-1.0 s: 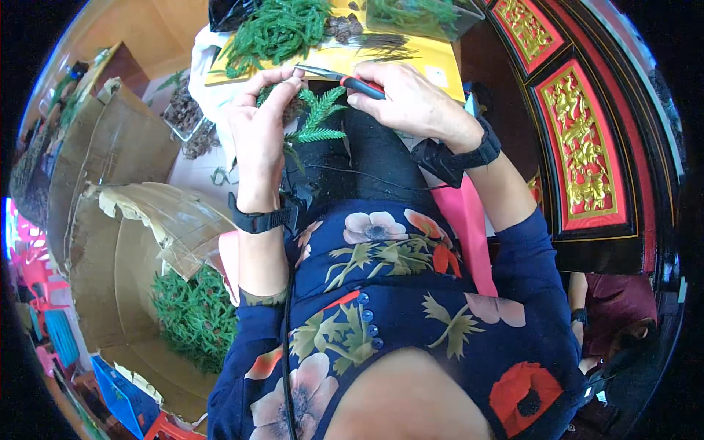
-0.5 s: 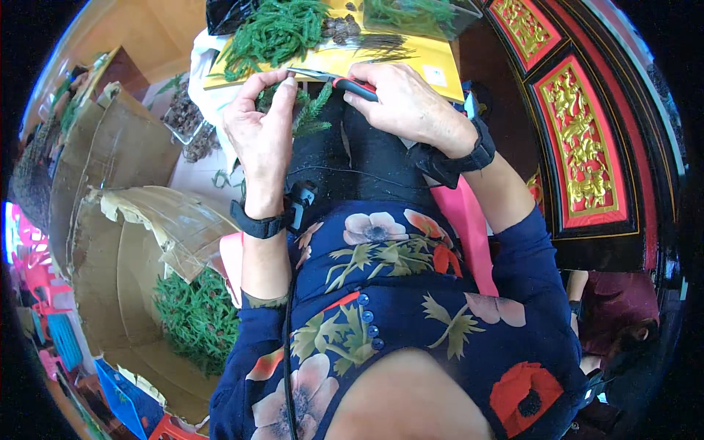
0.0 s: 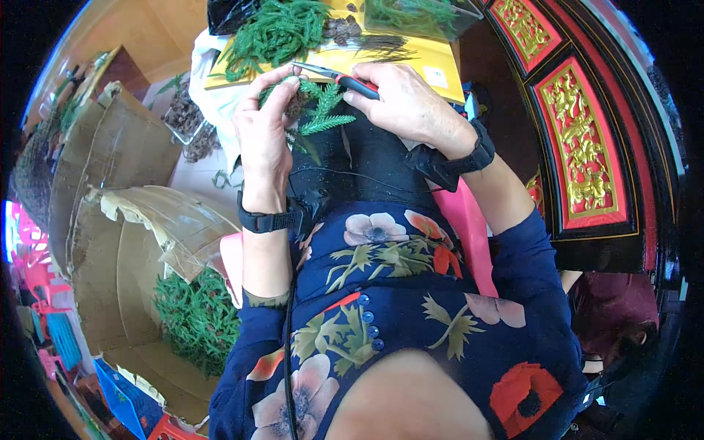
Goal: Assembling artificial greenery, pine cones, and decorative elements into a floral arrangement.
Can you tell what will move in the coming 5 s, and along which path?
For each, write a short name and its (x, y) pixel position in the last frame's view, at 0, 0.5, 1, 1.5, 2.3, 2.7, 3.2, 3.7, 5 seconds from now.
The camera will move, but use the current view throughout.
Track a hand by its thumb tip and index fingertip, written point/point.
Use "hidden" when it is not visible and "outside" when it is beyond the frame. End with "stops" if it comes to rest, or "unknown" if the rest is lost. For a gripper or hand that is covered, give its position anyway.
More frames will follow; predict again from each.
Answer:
red and black needle-nose pliers: (339, 79) (334, 82) (319, 77) (322, 79) (324, 87) (329, 88) (325, 87) (328, 85) (429, 28)
left hand: (293, 82)/(291, 68) (287, 82)/(288, 74) (292, 89)/(298, 86) (288, 85)/(286, 80) (291, 89)/(288, 82) (290, 96)/(289, 89) (291, 88)/(288, 80) (295, 87)/(287, 80) outside
right hand: (351, 97)/(356, 84) (353, 95)/(359, 84) (332, 61)/(334, 51) (342, 99)/(336, 88) (349, 106)/(353, 101) (358, 100)/(356, 92) (348, 105)/(350, 95) (345, 102)/(347, 95) (416, 33)/(441, 38)

